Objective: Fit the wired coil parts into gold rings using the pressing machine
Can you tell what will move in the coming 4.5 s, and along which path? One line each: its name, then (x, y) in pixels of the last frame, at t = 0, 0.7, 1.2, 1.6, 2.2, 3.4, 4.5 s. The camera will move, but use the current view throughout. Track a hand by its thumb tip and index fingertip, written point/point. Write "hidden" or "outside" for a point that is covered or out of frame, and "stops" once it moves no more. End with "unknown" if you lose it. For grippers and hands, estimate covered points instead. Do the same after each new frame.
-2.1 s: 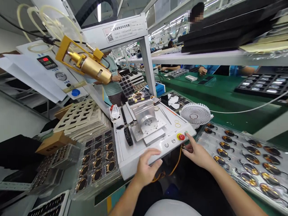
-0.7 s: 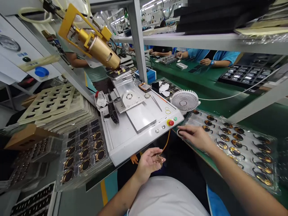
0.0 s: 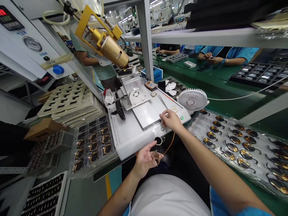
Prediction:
gold ring case: (156, 157) (166, 163) (164, 163) (156, 154) (157, 155) (153, 150) (155, 150)
round black wired coil part: (158, 141) (161, 139) (164, 143) (164, 148) (158, 153) (153, 149) (154, 150)
left hand: (155, 163)/(156, 141) (172, 175)/(164, 144) (167, 172)/(166, 152) (159, 162)/(155, 147) (161, 168)/(154, 148) (154, 157)/(151, 143) (160, 156)/(152, 140)
right hand: (160, 114)/(162, 115) (161, 139)/(160, 142) (161, 145)/(162, 144) (161, 149)/(165, 151) (157, 156)/(163, 151) (151, 141)/(159, 141) (157, 149)/(161, 152)

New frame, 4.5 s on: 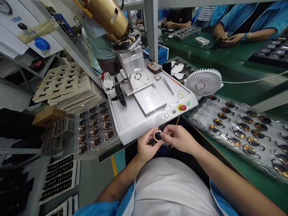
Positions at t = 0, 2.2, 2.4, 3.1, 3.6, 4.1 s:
gold ring case: hidden (134, 48) (134, 48) (154, 42) (182, 115) (183, 121)
gold ring case: hidden (98, 121) (94, 118) (127, 37) (133, 37) (142, 11)
left hand: (163, 142)/(155, 126) (105, 121)/(103, 125) (104, 117)/(103, 123) (135, 47)/(135, 56) (144, 68)/(141, 53) (160, 132)/(159, 125)

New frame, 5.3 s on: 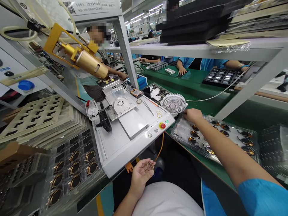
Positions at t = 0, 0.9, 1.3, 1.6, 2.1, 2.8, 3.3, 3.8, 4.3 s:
gold ring case: (149, 166) (156, 162) (147, 163) (143, 171) (159, 179) (155, 174) (147, 166) stops
round black wired coil part: (186, 113) (169, 141) (148, 148) (141, 150) (149, 150) (152, 154) (146, 164) stops
left hand: (153, 171)/(150, 161) (160, 174)/(158, 154) (149, 169)/(150, 149) (145, 182)/(142, 151) (167, 192)/(155, 155) (161, 185)/(154, 158) (151, 178)/(146, 158) stops
right hand: (186, 115)/(187, 114) (172, 139)/(169, 140) (154, 134)/(156, 137) (146, 122)/(149, 121) (150, 150)/(148, 147) (151, 154)/(155, 155) (146, 166)/(155, 163) (147, 168)/(153, 161) (143, 167)/(151, 162)

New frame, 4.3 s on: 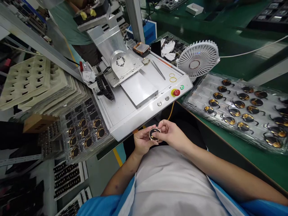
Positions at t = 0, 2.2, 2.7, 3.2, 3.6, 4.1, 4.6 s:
gold ring case: (154, 134) (151, 130) (91, 121) hidden hidden hidden hidden
gold ring case: hidden (86, 7) (86, 7) (86, 7) (105, 14) outside (177, 102)
gold ring case: hidden hidden hidden (82, 128) (72, 120) (115, 27) (111, 30)
round black wired coil part: (154, 134) (151, 129) (91, 120) hidden hidden hidden hidden
left hand: (158, 144)/(151, 128) (158, 131)/(157, 124) (97, 119)/(97, 118) (82, 126)/(85, 129) (65, 123)/(71, 126) (107, 0)/(101, 25) (119, 37)/(111, 23)

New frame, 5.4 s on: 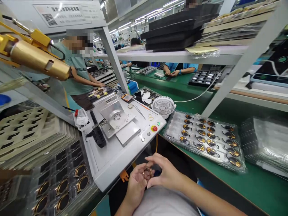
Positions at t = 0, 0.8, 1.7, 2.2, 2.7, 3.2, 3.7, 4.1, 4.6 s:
gold ring case: (147, 173) (146, 173) (146, 180) (142, 181) (136, 182) (147, 181) (148, 182) (135, 174) (139, 174)
round black wired coil part: (188, 117) hidden (153, 163) (144, 164) (136, 160) (142, 155) (146, 157) (147, 161) (141, 173)
left hand: (144, 181)/(145, 165) (146, 177)/(144, 166) (145, 185)/(148, 162) (140, 184)/(144, 164) (138, 192)/(135, 161) (158, 195)/(143, 160) (158, 196)/(147, 164) (141, 184)/(135, 165) (144, 188)/(137, 165)

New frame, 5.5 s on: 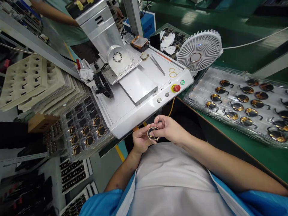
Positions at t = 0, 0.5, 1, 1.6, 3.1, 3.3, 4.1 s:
gold ring case: (153, 133) (149, 127) (149, 125) (149, 124) hidden hidden hidden
gold ring case: hidden hidden hidden hidden (93, 125) (92, 125) (89, 26)
round black wired coil part: (153, 133) (149, 127) (149, 125) (149, 124) hidden hidden hidden
left hand: (156, 143)/(148, 126) (153, 135)/(145, 121) (157, 132)/(143, 113) (156, 130)/(144, 114) (98, 128)/(101, 129) (93, 127)/(94, 132) (82, 29)/(85, 36)
right hand: (148, 135)/(155, 125) (145, 126)/(154, 123) (149, 88)/(159, 93) (149, 122)/(156, 126) unknown

